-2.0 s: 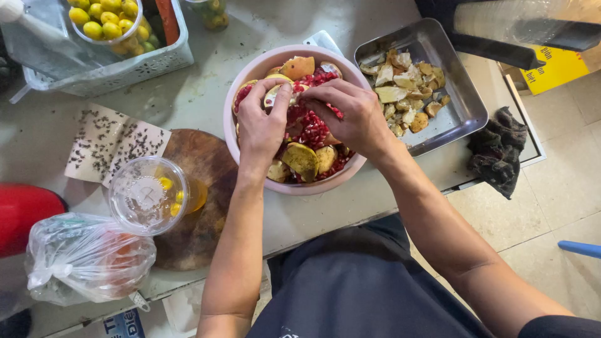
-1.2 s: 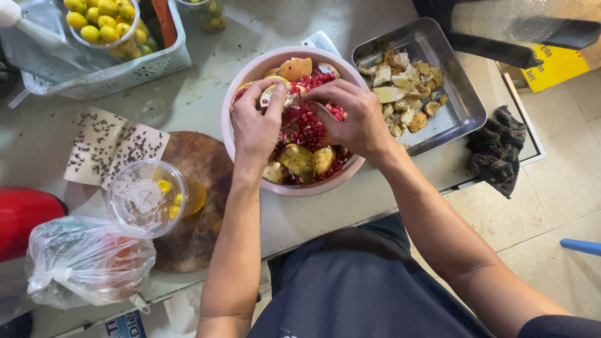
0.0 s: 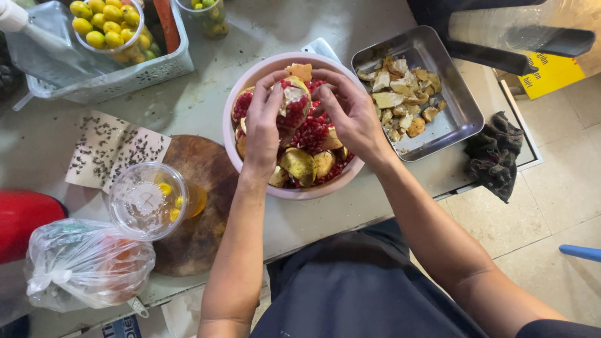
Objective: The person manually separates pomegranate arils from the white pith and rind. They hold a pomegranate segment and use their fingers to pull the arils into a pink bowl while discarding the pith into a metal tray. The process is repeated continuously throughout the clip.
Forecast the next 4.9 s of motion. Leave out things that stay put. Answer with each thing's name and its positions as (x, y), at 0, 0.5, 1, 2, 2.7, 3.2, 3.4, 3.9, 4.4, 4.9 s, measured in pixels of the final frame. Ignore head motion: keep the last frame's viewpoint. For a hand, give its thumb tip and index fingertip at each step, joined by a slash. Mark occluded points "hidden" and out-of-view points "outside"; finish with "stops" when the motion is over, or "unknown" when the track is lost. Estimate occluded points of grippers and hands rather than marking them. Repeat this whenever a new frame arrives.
pomegranate segment: (292, 101) (287, 103) (295, 106) (286, 102) (297, 130) (297, 129) (297, 133) (295, 128) (295, 124) (312, 109)
left hand: (274, 87)/(288, 75) (269, 76)/(293, 109) (276, 76)/(296, 99) (276, 80)/(283, 90) (304, 97)/(303, 93) (302, 96)/(300, 91) (304, 100)/(304, 94) (296, 92)/(299, 93) (281, 80)/(301, 93) (298, 69)/(316, 80)
right hand: (319, 90)/(310, 73) (294, 121)/(290, 90) (311, 102)/(296, 92) (305, 106)/(302, 95) (319, 95)/(310, 92) (316, 96)/(311, 96) (319, 95)/(313, 91) (311, 95)/(307, 81) (362, 76)/(360, 63) (422, 93)/(428, 75)

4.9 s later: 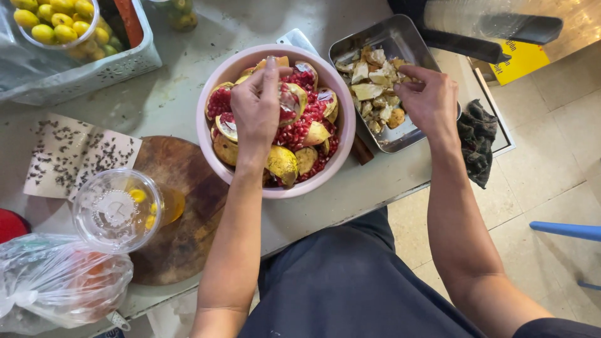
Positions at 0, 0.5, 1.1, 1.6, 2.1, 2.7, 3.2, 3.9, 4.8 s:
pomegranate segment: (288, 103) (278, 103) (276, 104) (270, 102) (255, 95) (279, 93) (274, 91) (280, 104) (271, 98)
left hand: (272, 62)/(291, 72) (268, 81)/(266, 75) (252, 68)/(259, 93) (241, 69)/(260, 75) (235, 50)/(246, 68) (230, 55)/(245, 46) (239, 62)/(274, 81) (282, 71)/(287, 86) (272, 73)/(278, 84)
right hand: (397, 84)/(402, 65) (292, 99)/(285, 89) (292, 91)/(287, 98) (304, 82)/(282, 90) (386, 58)/(388, 50) (294, 94)/(287, 78) (285, 96)/(281, 83) (303, 84)/(293, 88) (300, 86)/(297, 77)

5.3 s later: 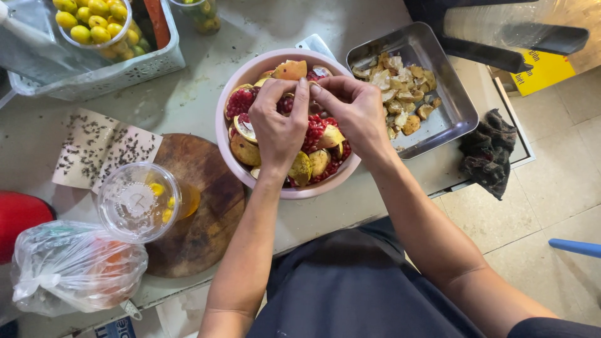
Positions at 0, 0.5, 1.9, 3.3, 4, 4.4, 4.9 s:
pomegranate segment: (288, 103) (282, 102) (285, 103) (320, 95) (268, 100) (276, 97) (320, 93)
small tan pith scrap: (305, 97) (304, 94) (301, 92) (350, 64) hidden hidden hidden
left hand: (302, 82)/(302, 88) (292, 79)/(299, 90) (294, 78)/(303, 90) (316, 57)/(329, 63) (250, 66)/(267, 64) (264, 63)/(280, 61) (302, 64)/(327, 55)
right hand: (315, 89)/(313, 88) (325, 91)/(316, 86) (308, 100)/(311, 82) (356, 74)/(355, 63) (323, 91)/(321, 83) (339, 81)/(336, 76) (381, 82)/(379, 70)

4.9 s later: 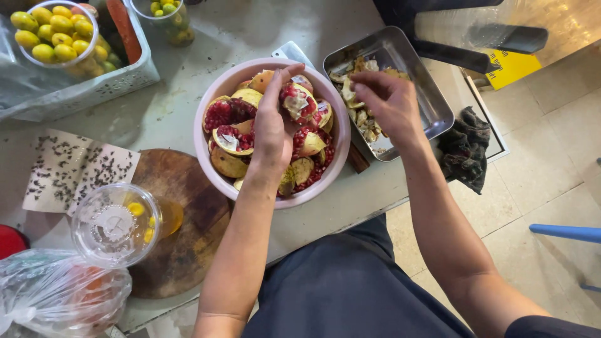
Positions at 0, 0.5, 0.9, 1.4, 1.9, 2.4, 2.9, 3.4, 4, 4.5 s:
pomegranate segment: (298, 101) (294, 88) (271, 100) (268, 103) (281, 104) (275, 99) (271, 99) (271, 98) (268, 108) (263, 116)
thin orange rind strip: hidden hidden hidden (268, 89) (357, 76) hidden hidden hidden hidden hidden
left hand: (277, 73)/(301, 64) (263, 77)/(290, 69) (257, 77)/(276, 74) (249, 73)/(275, 88) (248, 72)/(287, 93) (245, 73)/(270, 71) (267, 67)/(279, 89) (258, 77)/(267, 90) (250, 84)/(259, 90) (251, 74)/(261, 80)
right hand: (356, 87)/(354, 76) (289, 108)/(300, 68) (277, 116)/(274, 80) (281, 98)/(280, 87) (365, 71)/(371, 55) (285, 108)/(285, 81) (283, 110)/(281, 79) (281, 102)/(276, 82) (297, 85)/(287, 97) (309, 85)/(296, 88)

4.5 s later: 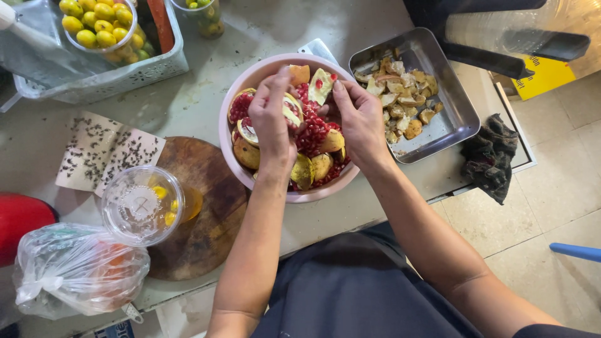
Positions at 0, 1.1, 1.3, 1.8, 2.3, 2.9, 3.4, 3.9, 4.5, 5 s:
pomegranate segment: (290, 112) (278, 114) (277, 116) (275, 115) (306, 112) (284, 103) (278, 112) (288, 107) (289, 110) (303, 94)
rind piece with cream pith: (320, 86) (295, 95) (296, 99) (297, 91) (361, 75) (386, 76) stops
left hand: (282, 69)/(291, 75) (300, 103)/(300, 97) (300, 106)/(302, 98) (297, 99)/(293, 94) (318, 72)/(324, 89) (266, 73)/(291, 69) (297, 82)/(298, 80) (313, 85)/(312, 80) (301, 74)/(301, 69) (283, 70)/(301, 63)
right hand: (337, 84)/(324, 85) (312, 99)/(306, 83) (308, 104)/(301, 87) (320, 93)/(316, 85) (367, 82)/(363, 72) (317, 107)/(315, 97) (318, 86)/(318, 82) (325, 78)/(318, 80) (368, 66)/(366, 71) (343, 98)/(341, 85)

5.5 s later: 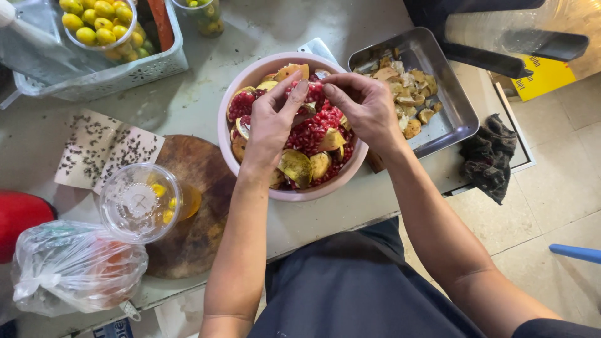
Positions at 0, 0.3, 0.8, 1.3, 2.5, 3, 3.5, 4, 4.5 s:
left hand: (304, 85)/(303, 70) (300, 86)/(305, 77) (307, 92)/(310, 82) (290, 86)/(306, 79) (295, 87)/(303, 71) (301, 89)/(304, 85) (302, 90)/(309, 90) (320, 113)/(309, 82) (322, 114)/(308, 71)
right hand: (326, 90)/(322, 82) (330, 85)/(323, 80) (324, 89)/(319, 85) (325, 89)/(320, 84) (326, 87)/(320, 81) (316, 97)/(314, 84) (325, 86)/(323, 84) (319, 95)/(316, 86) (325, 88)/(320, 87)

